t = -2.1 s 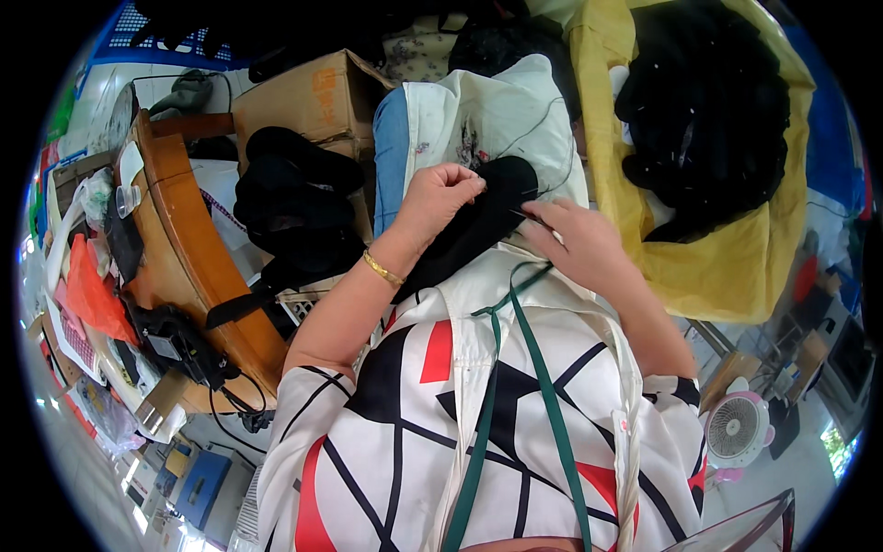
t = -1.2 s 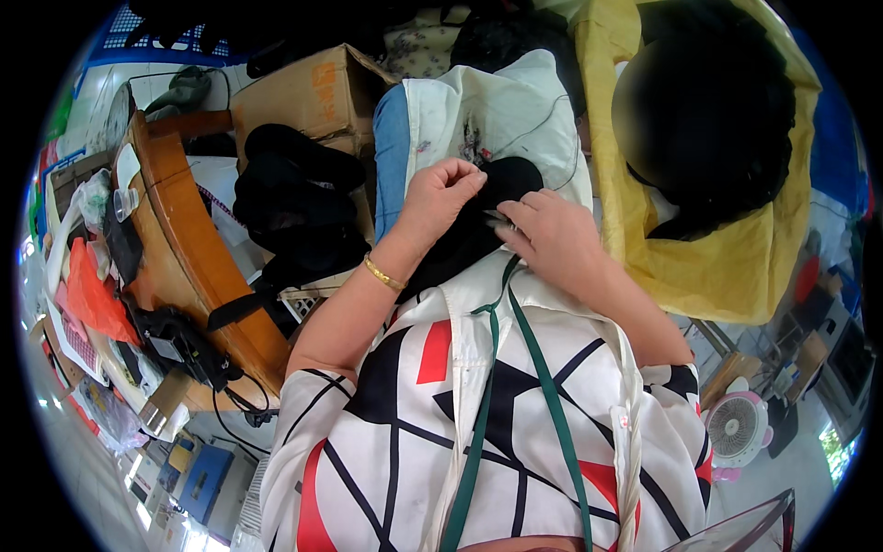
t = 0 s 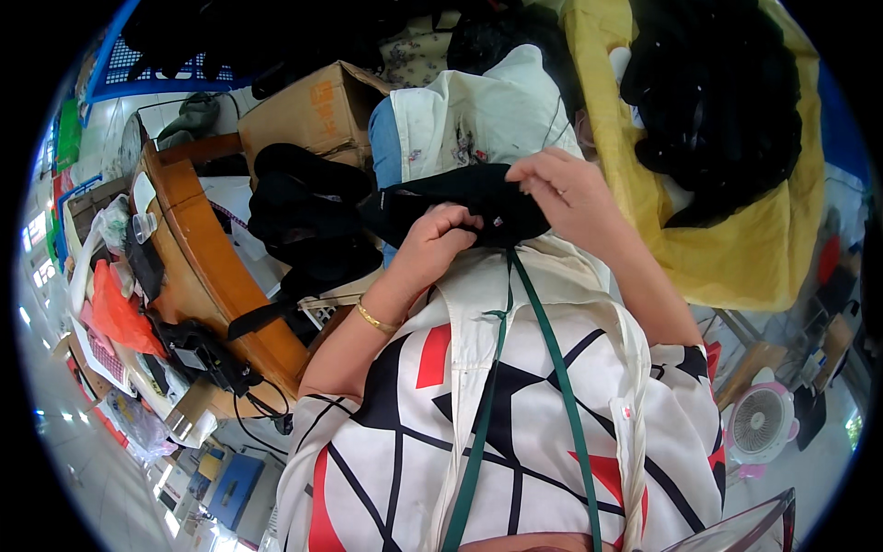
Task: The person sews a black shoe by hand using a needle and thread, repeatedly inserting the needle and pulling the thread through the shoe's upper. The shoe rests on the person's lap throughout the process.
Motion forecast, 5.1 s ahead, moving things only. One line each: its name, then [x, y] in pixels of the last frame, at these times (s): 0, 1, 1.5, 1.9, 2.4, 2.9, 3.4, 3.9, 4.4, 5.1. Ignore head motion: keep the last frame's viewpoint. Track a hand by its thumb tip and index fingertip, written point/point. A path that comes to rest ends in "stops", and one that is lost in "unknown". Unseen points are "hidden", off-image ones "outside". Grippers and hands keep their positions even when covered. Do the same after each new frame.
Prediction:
black bow with a gem: hidden hidden hidden hidden hidden hidden [457, 150] [460, 163] [463, 180] [460, 196]
needle with black thread: hidden hidden hidden [536, 184] [629, 169] [734, 208] [496, 152] [489, 145] [485, 153] [474, 178]
left hand: [477, 232]/[473, 228] [484, 222]/[481, 221] outside [446, 265]/[468, 204] [490, 169]/[491, 182] [481, 171]/[475, 169] [432, 141]/[428, 153] [455, 168]/[460, 171] [455, 192]/[466, 195] [459, 211]/[464, 199]
right hand: [534, 180]/[518, 172] [534, 199]/[550, 212] [683, 155]/[668, 146] [544, 177]/[539, 179] [653, 145]/[645, 144] [760, 211]/[754, 212] [497, 152]/[495, 145] [480, 142]/[479, 137] [476, 140]/[468, 157] [473, 196]/[470, 188]

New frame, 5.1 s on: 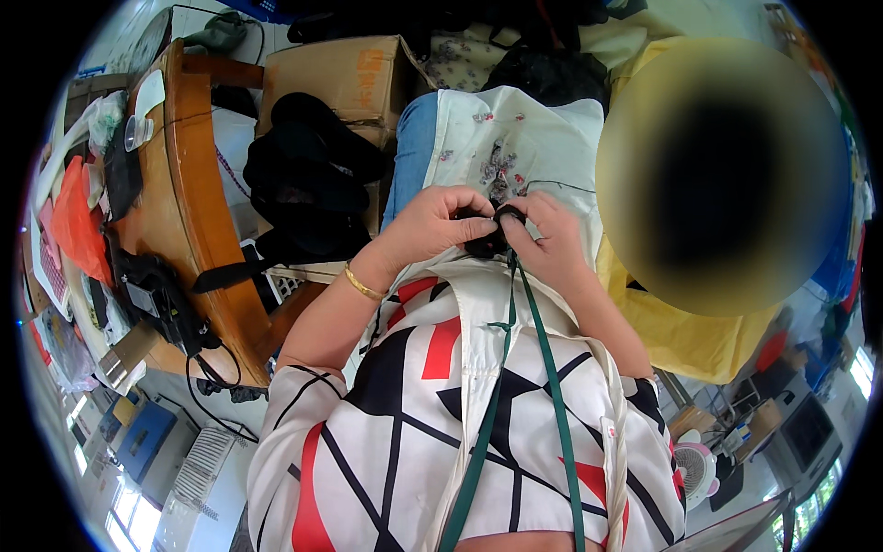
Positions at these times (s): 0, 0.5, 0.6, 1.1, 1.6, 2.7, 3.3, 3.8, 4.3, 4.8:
black bow with a gem: [495, 217] [493, 242] [493, 248] [494, 260] [497, 278] [482, 233] [461, 221] [412, 213] [458, 232] [483, 208]
needle with black thread: [513, 204] [518, 223] [505, 239] [501, 255] [496, 269] [503, 229] [736, 224] [502, 197] [474, 220] [505, 200]
left hand: [492, 230]/[496, 220] [482, 251]/[490, 233] [480, 254]/[491, 237] [480, 263]/[493, 247] [480, 279]/[493, 263] [491, 240]/[488, 234] [464, 226]/[460, 216] [411, 219]/[407, 209] [431, 218]/[425, 210] [343, 185]/[325, 205]
right hand: [507, 220]/[507, 212] [532, 227]/[525, 220] [526, 246]/[517, 239] [525, 260]/[511, 252] [508, 270]/[504, 267] [507, 247]/[508, 241] [749, 226]/[755, 224] [509, 200]/[503, 194] [476, 224]/[480, 216] [502, 209]/[507, 208]

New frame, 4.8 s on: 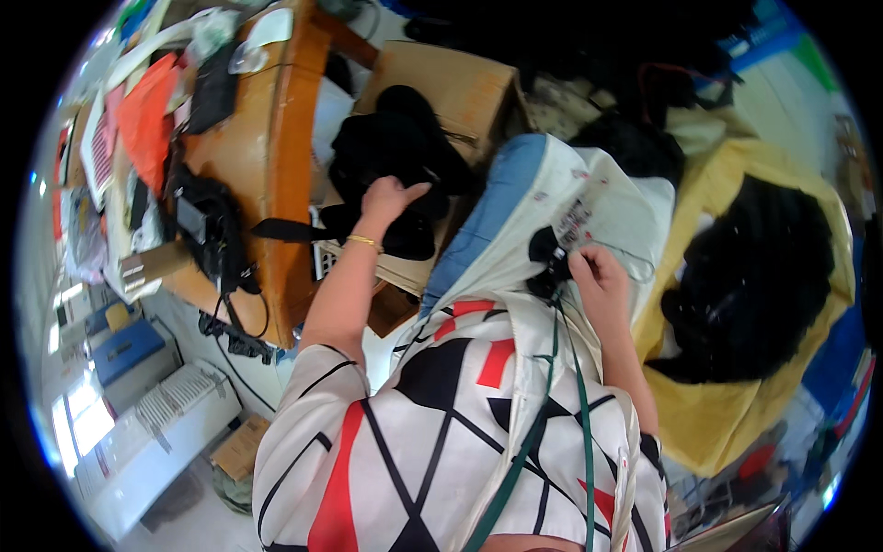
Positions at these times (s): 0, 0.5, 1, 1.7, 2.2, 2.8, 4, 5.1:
black shoe: [389, 163] [437, 178] [515, 221] [513, 222] [514, 222] [516, 226] [501, 234] [590, 249]
black bow with a gem: [555, 253] [573, 236] hidden hidden hidden hidden hidden [574, 271]
needle with black thread: [575, 251] [592, 238] [525, 240] [542, 222] [537, 230] [539, 237] [579, 206] [748, 378]
left hand: [426, 188]/[401, 200] [456, 175]/[440, 200] [514, 224]/[514, 209] [521, 215]/[519, 208] [527, 219]/[518, 212] [534, 232]/[531, 223] [536, 249]/[544, 241] [572, 271]/[589, 260]
right hand: [572, 258]/[574, 259] [589, 249]/[587, 246] [527, 257]/[529, 239] [547, 239]/[545, 233] [547, 249]/[544, 241] [547, 248]/[544, 246] [553, 232]/[558, 220] [758, 375]/[754, 375]

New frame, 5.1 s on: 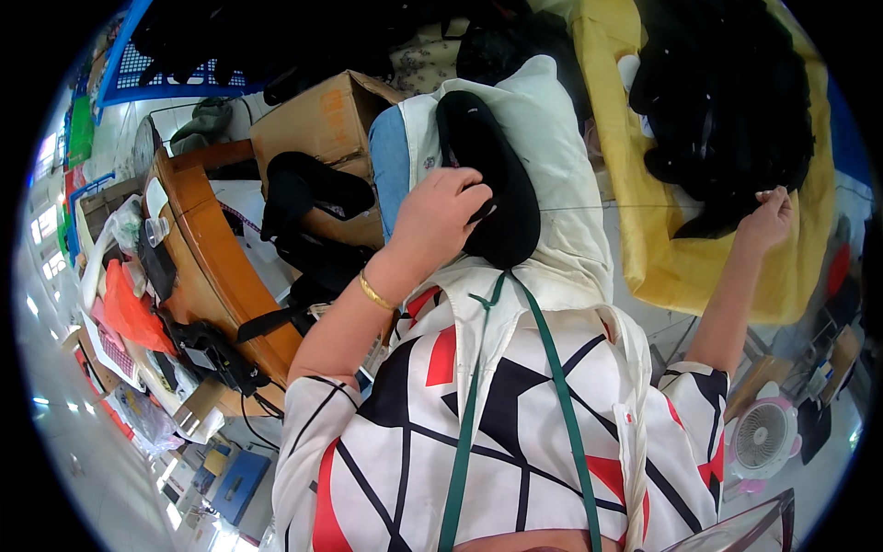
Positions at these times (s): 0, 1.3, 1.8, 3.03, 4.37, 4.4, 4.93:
black shoe: [490, 177] [483, 175] [482, 171] [476, 173] [468, 182] stops
black bow with a gem: [483, 210] [484, 218] [493, 220] [490, 227] [475, 250] stops
needle with black thread: [773, 195] [493, 218] [508, 222] [517, 184] [763, 138] [802, 157] [632, 135]
left hand: [483, 210]/[488, 190] [472, 210]/[478, 214] [487, 220]/[487, 213] [501, 236]/[498, 220] [463, 257]/[476, 243] [462, 257]/[475, 244] [454, 261]/[471, 244]
right hand: [781, 186]/[777, 188] [509, 225]/[506, 220] [510, 230]/[509, 229] [528, 193]/[514, 176] [771, 126]/[772, 139] [800, 135]/[799, 146] [635, 148]/[629, 142]

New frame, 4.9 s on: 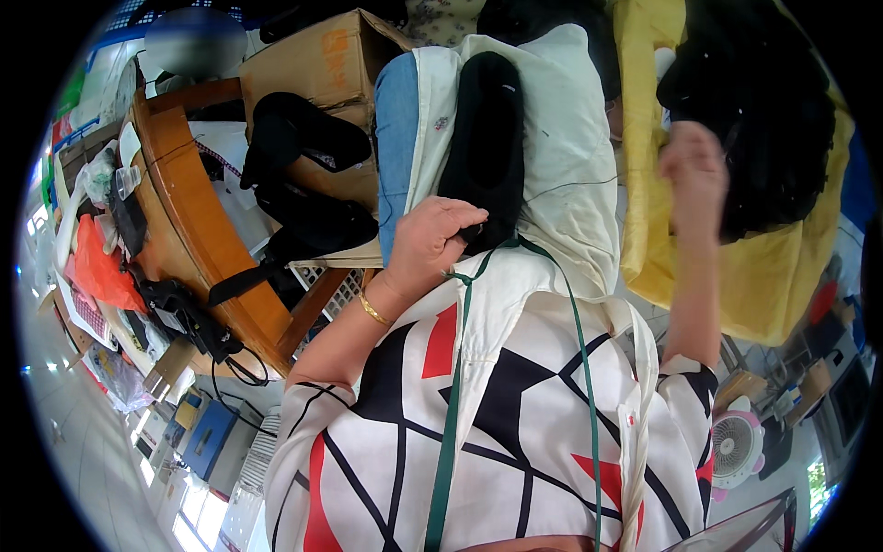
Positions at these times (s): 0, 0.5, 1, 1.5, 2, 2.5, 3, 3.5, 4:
needle with black thread: [672, 134] [496, 204] [492, 204] [474, 191] [504, 139] [499, 177] [494, 212] stops
right hand: [672, 148]/[667, 140] [516, 210]/[508, 201] [506, 207]/[502, 201] [488, 193]/[488, 184] [515, 114]/[513, 131] unknown

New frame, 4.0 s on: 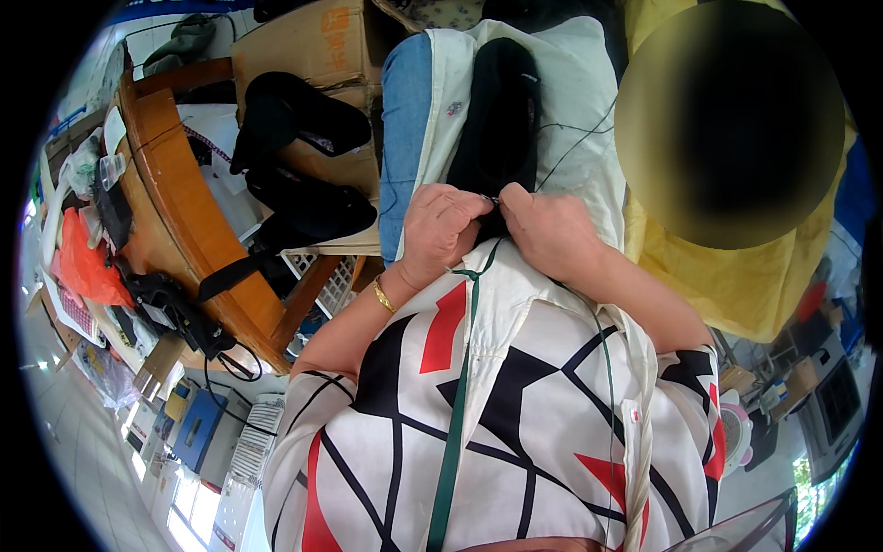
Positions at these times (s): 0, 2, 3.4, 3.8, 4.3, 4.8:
black shoe: [498, 135] [500, 136] [466, 105] [430, 172] [440, 153] [449, 155]
black bow with a gem: [494, 203] [491, 209] hidden [397, 130] [401, 121] [434, 128]
needle with black thread: [498, 200] hidden [620, 133] [662, 118] [460, 103] [458, 98]
left hand: [470, 218]/[487, 208] [481, 216]/[487, 200] [419, 168]/[391, 155] [400, 93]/[415, 79] [409, 129]/[391, 129] [430, 146]/[411, 132]

